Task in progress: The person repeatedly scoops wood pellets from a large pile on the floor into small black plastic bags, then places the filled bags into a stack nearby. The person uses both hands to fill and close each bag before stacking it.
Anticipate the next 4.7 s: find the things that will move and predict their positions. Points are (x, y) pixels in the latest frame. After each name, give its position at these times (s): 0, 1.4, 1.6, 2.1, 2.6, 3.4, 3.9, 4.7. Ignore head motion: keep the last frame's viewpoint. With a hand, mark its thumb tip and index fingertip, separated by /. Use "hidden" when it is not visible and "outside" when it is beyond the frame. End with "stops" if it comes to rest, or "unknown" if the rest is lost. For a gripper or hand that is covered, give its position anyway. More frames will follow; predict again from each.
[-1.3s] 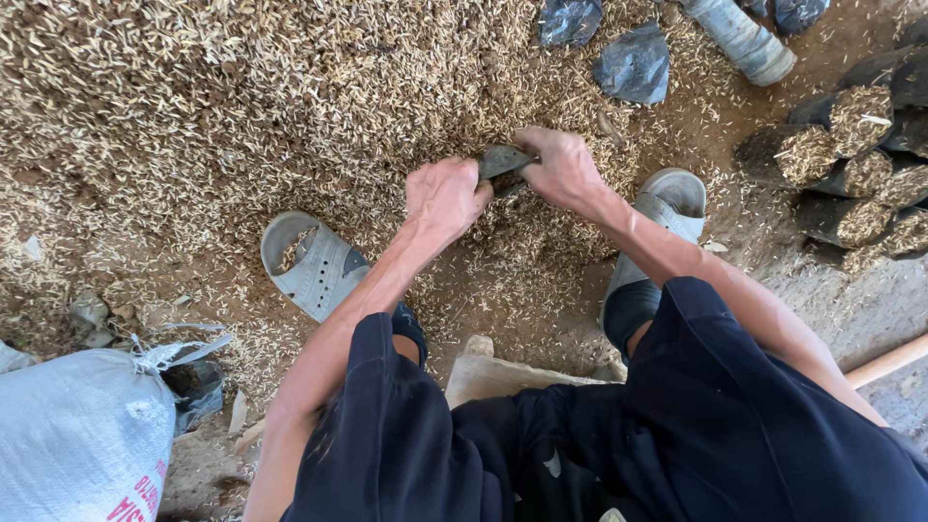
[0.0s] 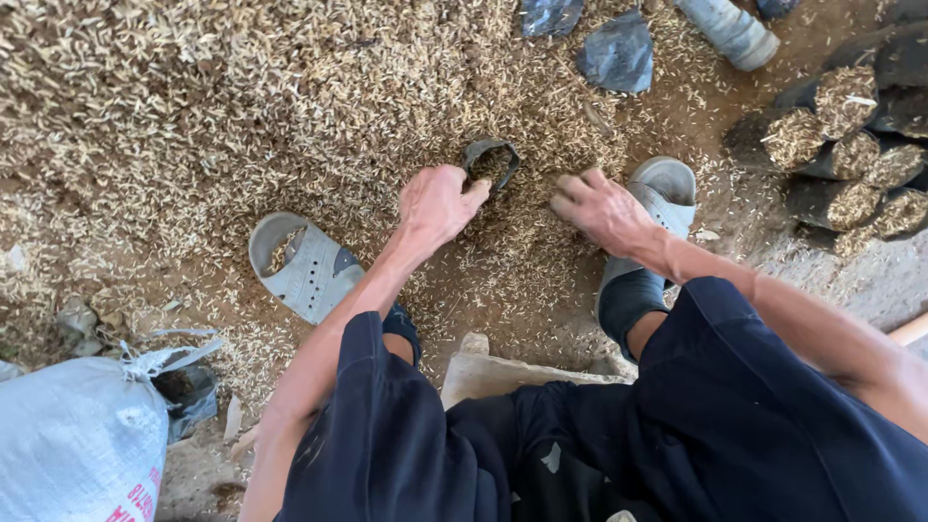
left hand: (483, 188)/(458, 210) (468, 172)/(458, 176) (455, 165)/(451, 176) (478, 191)/(461, 213) (463, 178)/(454, 189) (459, 174)/(456, 184) (469, 143)/(456, 163) (479, 181)/(476, 179)
right hand: (580, 205)/(554, 194) (502, 169)/(514, 161) (508, 192)/(504, 154) (574, 200)/(565, 177) (525, 219)/(519, 186) (481, 171)/(465, 146) (494, 147)/(492, 152) (499, 170)/(488, 146)

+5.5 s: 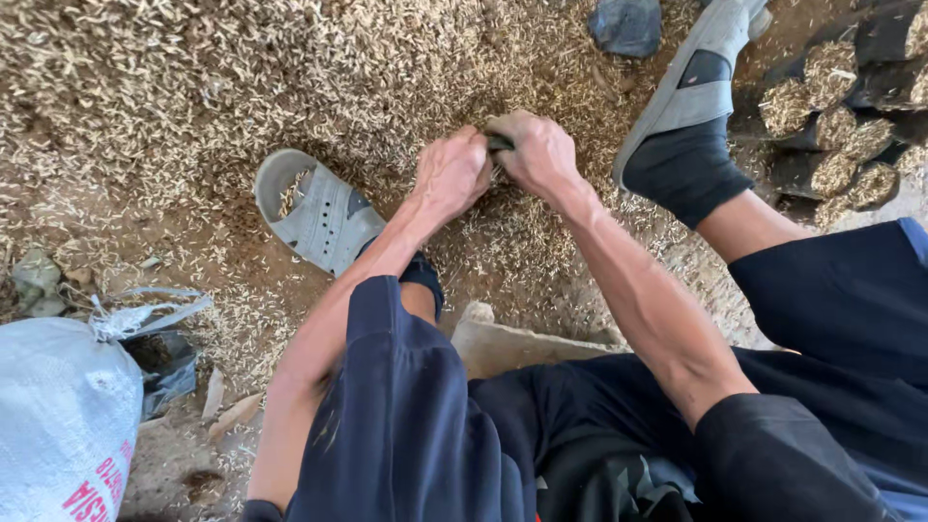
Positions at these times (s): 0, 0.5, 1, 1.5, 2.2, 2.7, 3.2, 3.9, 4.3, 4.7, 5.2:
small black plastic bag: (496, 151) (459, 129) (452, 122) (490, 137) (502, 134) (500, 137) (498, 140) (497, 121) (494, 133) (506, 121) (498, 122)
left hand: (478, 156)/(474, 160) (427, 135)/(433, 146) (416, 125)/(421, 107) (466, 132)/(457, 141) (458, 136)/(468, 147) (474, 125)/(466, 136) (468, 149)/(466, 157) (463, 131)/(470, 135) (474, 134)/(468, 141) (491, 112)/(489, 117) (477, 126)/(475, 134)
right hand: (497, 142)/(487, 131) (573, 172)/(593, 144) (474, 90)/(466, 50) (537, 173)/(526, 156) (508, 145)/(508, 111) (514, 149)/(527, 112) (532, 184)/(533, 164) (508, 114)/(510, 97) (511, 136)/(515, 110) (519, 109)/(505, 99) (509, 125)/(503, 104)

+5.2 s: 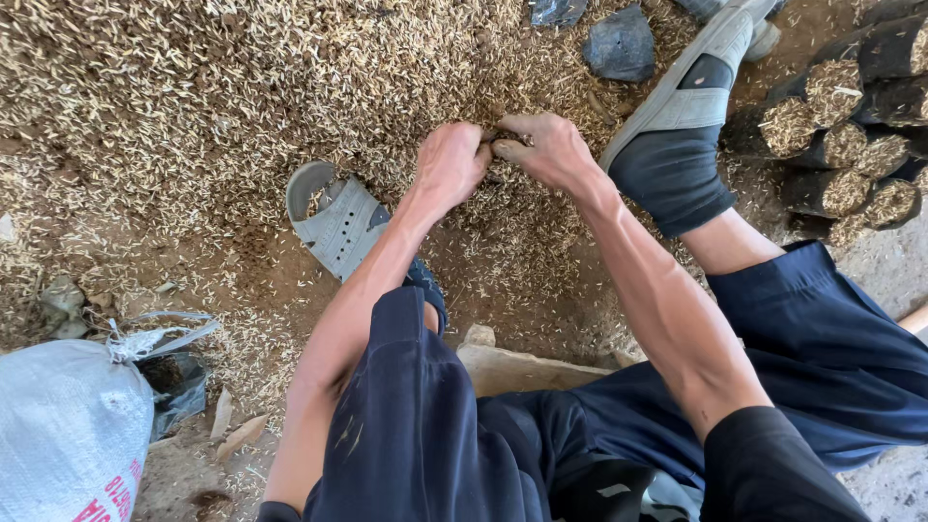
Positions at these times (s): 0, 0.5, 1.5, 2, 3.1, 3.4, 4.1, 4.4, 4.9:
left hand: (478, 152)/(477, 160) (478, 129)/(481, 131) (469, 159)/(477, 153) (484, 171)/(473, 150) (484, 153)/(489, 164) (458, 109)/(467, 117) (461, 151)/(461, 149) (456, 152)/(459, 152) (462, 159)/(460, 159)
right hand: (509, 150)/(504, 130) (510, 137)/(511, 141) (510, 145)/(522, 128) (510, 221)/(527, 170) (493, 203)/(513, 146) (521, 202)/(508, 173) (520, 205)/(510, 194) (547, 168)/(543, 137) (480, 224)/(496, 156)

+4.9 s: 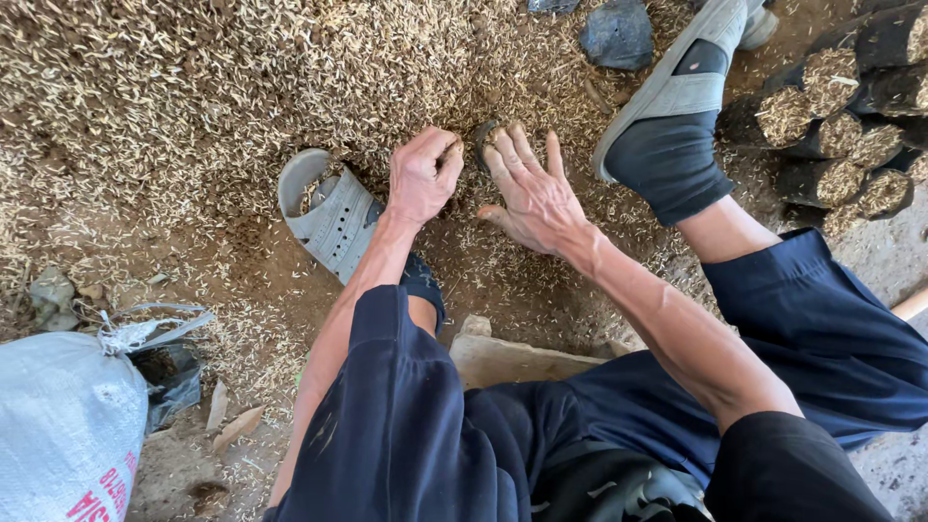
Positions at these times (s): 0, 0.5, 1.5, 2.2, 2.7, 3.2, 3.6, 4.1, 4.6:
small black plastic bag: (493, 142) (647, 146) outside (867, 150) (873, 160) (873, 160) hidden hidden hidden
small black plastic bag: hidden hidden outside outside outside outside outside outside (574, 115)
left hand: (458, 149)/(456, 149) (440, 160)/(440, 149) (384, 236)/(395, 215) (432, 244)/(450, 224) (447, 222)/(459, 208) (436, 220)/(423, 216) (446, 166)/(489, 129) (498, 164)/(507, 132) (546, 106)/(558, 86)
right hand: (476, 215)/(492, 146) (478, 181)/(460, 121) (900, 150)/outside (819, 155)/(887, 132) (762, 189)/(822, 170) (803, 184)/(857, 148) outside outside (606, 110)/(585, 106)

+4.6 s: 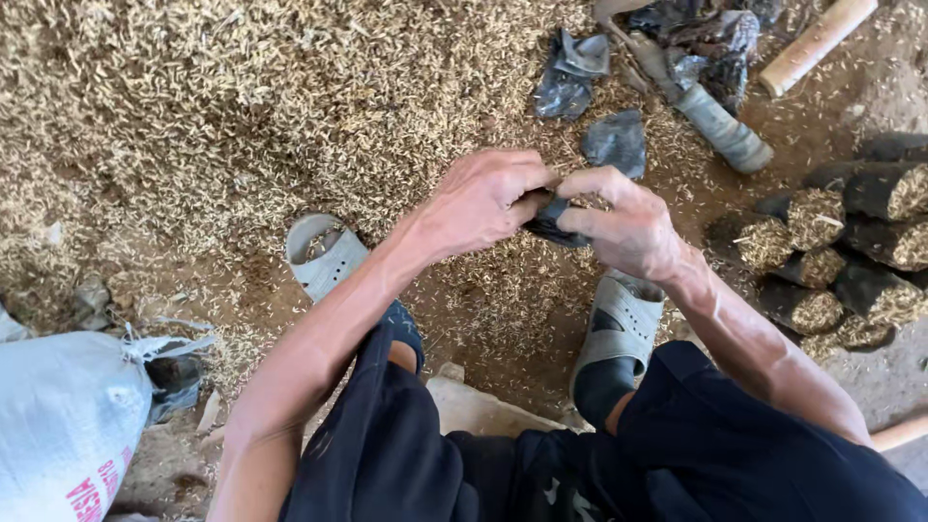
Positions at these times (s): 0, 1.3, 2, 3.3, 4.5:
small black plastic bag: (557, 219) (515, 216) (476, 244) (446, 197) (492, 194)
left hand: (534, 206)/(549, 188) (508, 227)/(512, 229) (463, 222)/(481, 209) (438, 200)/(442, 174) (470, 212)/(478, 188)
right hand: (591, 215)/(568, 213) (524, 214)/(529, 194) (531, 152)/(540, 114) (476, 184)/(463, 134) (512, 187)/(505, 181)

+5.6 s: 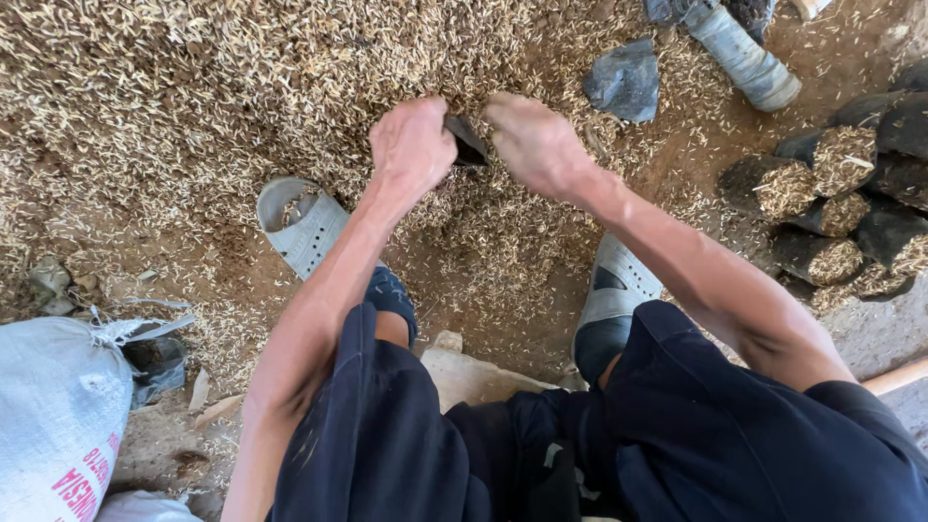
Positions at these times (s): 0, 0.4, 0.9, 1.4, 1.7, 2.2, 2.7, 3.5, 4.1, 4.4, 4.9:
small black plastic bag: (464, 142) (490, 143) (500, 143) (500, 157) (491, 157) (488, 147) (494, 151) (426, 156) (506, 159) (505, 170) (505, 167)
left hand: (434, 134)/(440, 139) (457, 147)/(455, 146) (481, 141)/(480, 148) (480, 176)/(476, 181) (477, 160)/(467, 153) (476, 173)/(462, 179) (460, 156)/(466, 158) (385, 158)/(404, 142) (488, 145)/(469, 152) (491, 192)/(468, 194) (476, 172)/(473, 183)
right hand: (494, 140)/(482, 121) (555, 214)/(527, 199) (555, 154)/(540, 140) (506, 158)/(503, 136) (513, 143)/(491, 136) (520, 141)/(509, 126) (518, 133)/(508, 135) (499, 140)/(489, 93) (579, 187)/(544, 169) (564, 180)/(551, 170) (554, 163)/(548, 156)

